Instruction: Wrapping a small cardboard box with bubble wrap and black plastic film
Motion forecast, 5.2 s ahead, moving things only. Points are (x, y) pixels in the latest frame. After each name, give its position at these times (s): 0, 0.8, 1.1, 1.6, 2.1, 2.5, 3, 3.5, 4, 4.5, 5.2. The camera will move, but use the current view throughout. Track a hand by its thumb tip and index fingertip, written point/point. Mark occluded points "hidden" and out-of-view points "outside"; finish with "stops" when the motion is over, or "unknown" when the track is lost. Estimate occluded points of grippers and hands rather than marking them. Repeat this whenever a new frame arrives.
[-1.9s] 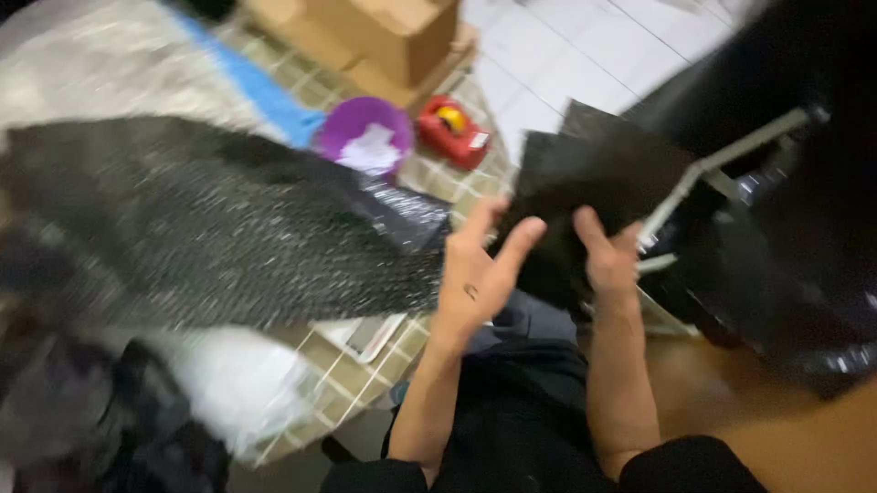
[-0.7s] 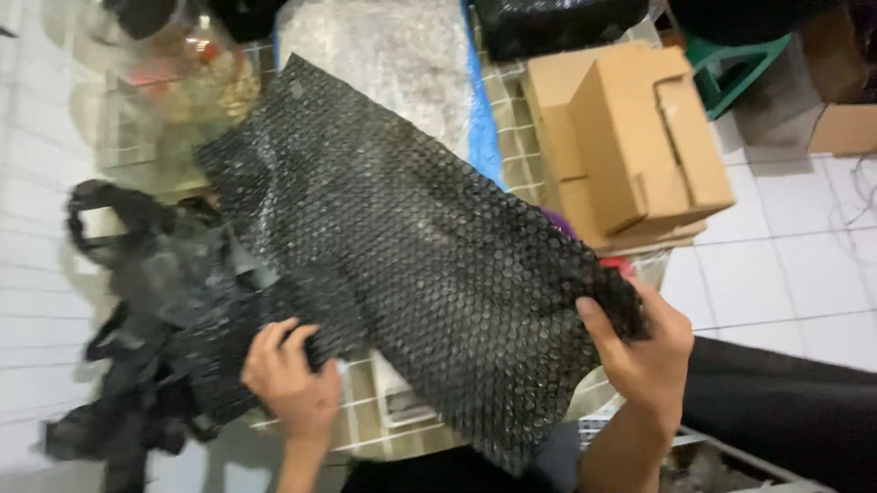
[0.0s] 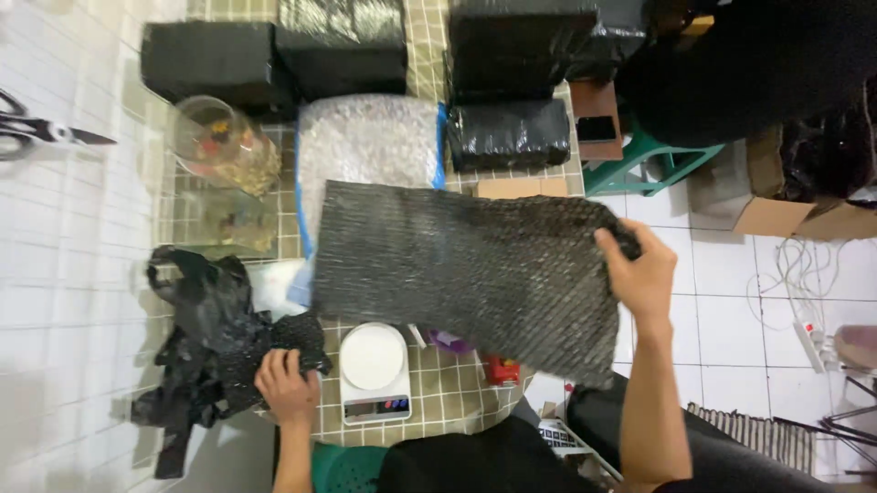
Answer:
large black bubble wrap sheet: (466, 274) (515, 242) (538, 233) (546, 219) (528, 235) (564, 238) (529, 227) (509, 245) (494, 242) (491, 238) (514, 242)
small cardboard box: (521, 189) (521, 189) (580, 315) (546, 325) (431, 396) (523, 242) (575, 208) (546, 228) (537, 229) stops
small black bubble wrap piece: (290, 342) (324, 360) stops
small black bubble wrap piece: (244, 359) (274, 400) stops
left hand: (308, 365)/(295, 351) (532, 350)/(503, 331) (613, 320)/(541, 298) (576, 355)/(520, 335) (492, 447)/(397, 474) (576, 290)/(508, 287) (583, 284)/(556, 256) (602, 320)/(558, 292) (458, 264)/(425, 264) (438, 260)/(416, 254) (532, 253)/(512, 202)
right hand: (601, 234)/(612, 224) (638, 172)/(638, 180) (648, 163)/(642, 167) (642, 180)/(643, 189) (621, 204)/(626, 200) (606, 201)/(631, 184) (597, 221)/(596, 204) (567, 237)/(567, 223) (555, 242)/(557, 223) (553, 250)/(556, 227) (551, 246)/(560, 238)

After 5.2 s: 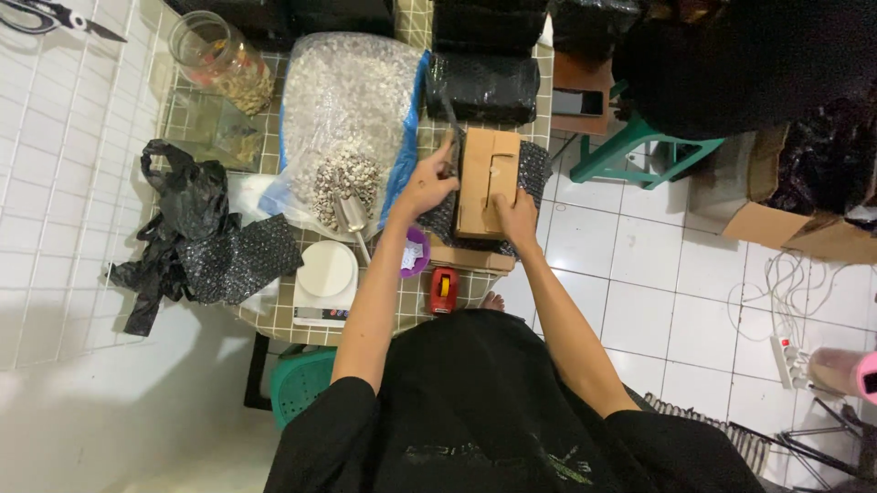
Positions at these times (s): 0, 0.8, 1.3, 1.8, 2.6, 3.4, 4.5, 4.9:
large black bubble wrap sheet: (449, 178) (485, 160) (487, 160) (489, 158) (499, 177) (519, 194) (508, 171) (485, 149)
small cardboard box: (489, 182) (501, 174) (502, 173) (503, 169) (501, 181) (500, 176) (500, 178) (476, 171)
left hand: (459, 187)/(453, 141) (498, 216)/(476, 180) (504, 236)/(480, 186) (505, 235)/(482, 189) (504, 225)/(486, 194) (505, 226)/(487, 194) (512, 266)/(486, 200) (506, 260)/(489, 230)
right hand: (493, 196)/(508, 193) (497, 198)/(512, 201) (500, 189)/(505, 206) (503, 190)/(504, 211) (542, 217)/(544, 233) (585, 241)/(584, 244) (522, 170)/(534, 150) (424, 179)/(439, 161)

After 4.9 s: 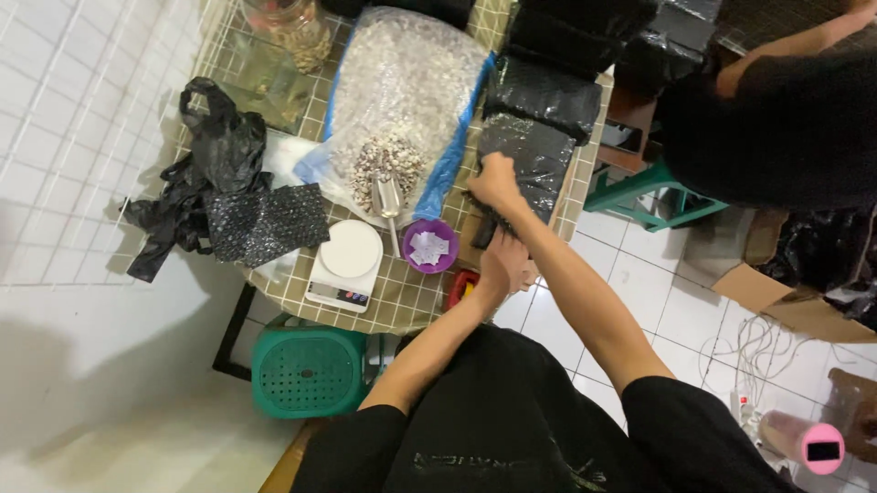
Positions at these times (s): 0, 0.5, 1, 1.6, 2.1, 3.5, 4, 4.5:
large black bubble wrap sheet: (528, 164) (540, 186) (537, 168) (565, 218) (476, 174) stops
small cardboard box: (521, 185) (537, 192) (528, 188) (550, 200) (537, 193) stops
left hand: (532, 278)/(520, 245) (524, 260)/(514, 236) (528, 267)/(515, 240) (511, 254)/(536, 210) (458, 198)/(450, 181) (510, 200)/(508, 186) (355, 207)/(347, 206) (260, 245)/(257, 256)
right hand: (464, 180)/(481, 166) (474, 191)/(481, 200) (476, 173)/(480, 165) (643, 268)/(654, 260) (552, 209)/(554, 214) (531, 215)/(540, 222) (525, 191)/(550, 178) (403, 204)/(408, 198)

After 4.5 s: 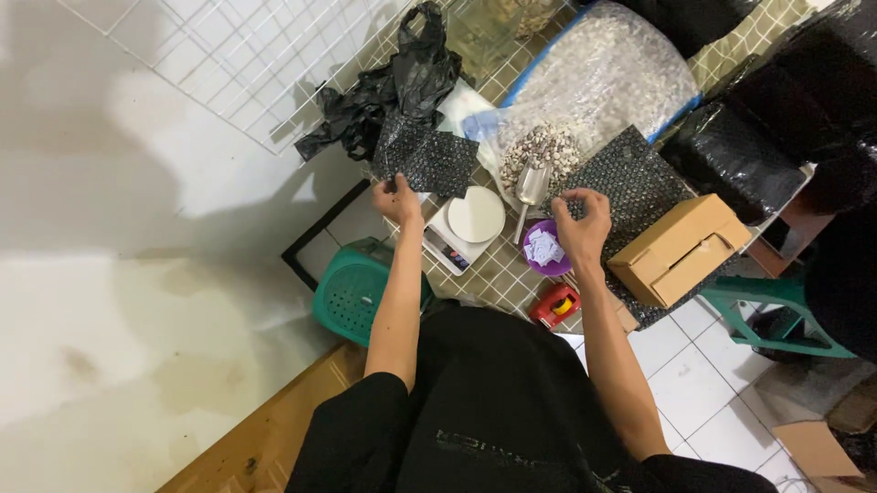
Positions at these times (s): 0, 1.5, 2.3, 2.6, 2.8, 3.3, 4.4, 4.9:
small cardboard box: (680, 251) (680, 251) (678, 249) (681, 249) (685, 251) (685, 251) (698, 254) (694, 251)
small black bubble wrap piece: (441, 162) (653, 320) (587, 329) (594, 319) (582, 319) (594, 322) (596, 312) (596, 305)
small black bubble wrap piece: (403, 151) (533, 163) stops
left hand: (399, 174)/(391, 182) (545, 114)/(534, 83) (671, 284)/(691, 262) (684, 293)/(691, 261) (687, 297)/(690, 266) (690, 308)/(702, 266) (710, 299)/(742, 256) (701, 299)/(735, 255)
right hand: (556, 201)/(564, 197) (665, 336)/(661, 336) (596, 333)/(598, 332) (606, 329)/(602, 328) (594, 329)/(593, 323) (602, 306)/(601, 310) (614, 316)/(605, 311) (619, 303)/(610, 309)

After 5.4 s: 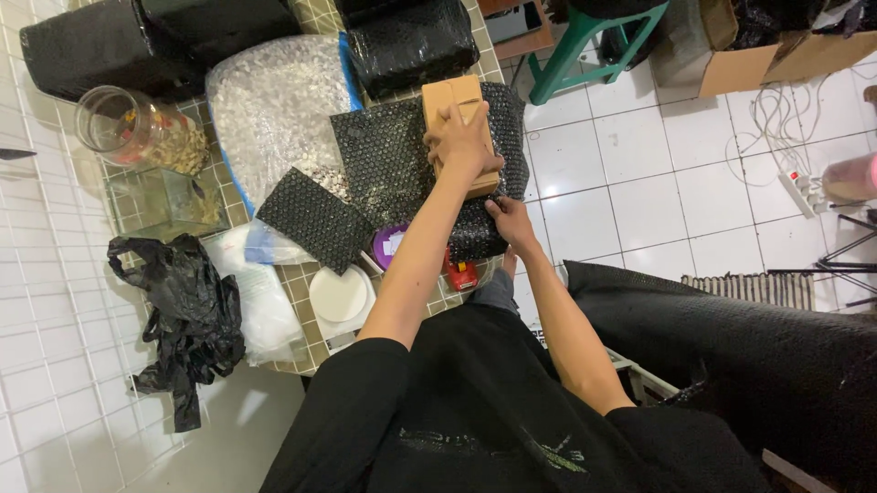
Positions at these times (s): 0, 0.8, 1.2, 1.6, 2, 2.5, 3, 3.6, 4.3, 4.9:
small black bubble wrap piece: (477, 230) (472, 214) (464, 186) (460, 179) (459, 182) (472, 181) (478, 186) (482, 189) hidden hidden
small black bubble wrap piece: (314, 219) (314, 219) (314, 219) (314, 219) (314, 219) (314, 219) (314, 219) (314, 219) (323, 213) (442, 8)
left hand: (502, 168)/(482, 106) (495, 164)/(473, 110) (484, 156)/(467, 129) (467, 182)/(460, 135) (469, 178)/(465, 139) (465, 164)/(467, 141) (468, 156)/(465, 137) (483, 147)/(470, 131) (454, 145)/(438, 122) (487, 126)/(456, 106)
right hand: (486, 200)/(487, 208) (500, 193)/(503, 189) (495, 165)/(496, 162) (497, 162)/(499, 159) (500, 163)/(503, 154) (488, 166)/(489, 157) (472, 162)/(474, 153) (471, 118)/(467, 110) (343, 205)/(343, 181) outside/(475, 4)

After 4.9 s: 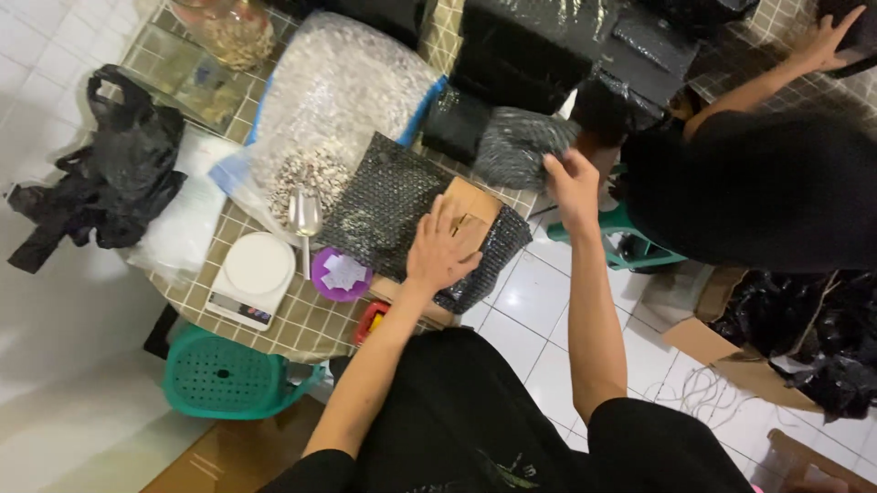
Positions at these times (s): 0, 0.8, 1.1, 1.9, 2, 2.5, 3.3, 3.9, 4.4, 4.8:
small black bubble wrap piece: (523, 148) (553, 163) (526, 157) (502, 150) (500, 148) (503, 151) (508, 147) (484, 165) (475, 192) (474, 197)
left hand: (483, 256)/(474, 221) (484, 254)/(484, 215) (484, 260)/(486, 224) (485, 260)/(486, 223) (486, 259)/(486, 223) (486, 255)/(485, 217) (487, 250)/(486, 211) (482, 246)/(481, 210) (485, 248)/(463, 202) (454, 224)/(452, 190)
right hand: (547, 157)/(550, 165) (531, 176)/(557, 180) (527, 194)/(536, 181) (498, 186)/(507, 181) (498, 181)/(508, 179) (505, 184)/(514, 183) (508, 159)/(516, 156) (500, 179)/(496, 163) (485, 210)/(481, 196) (456, 270)/(471, 191)

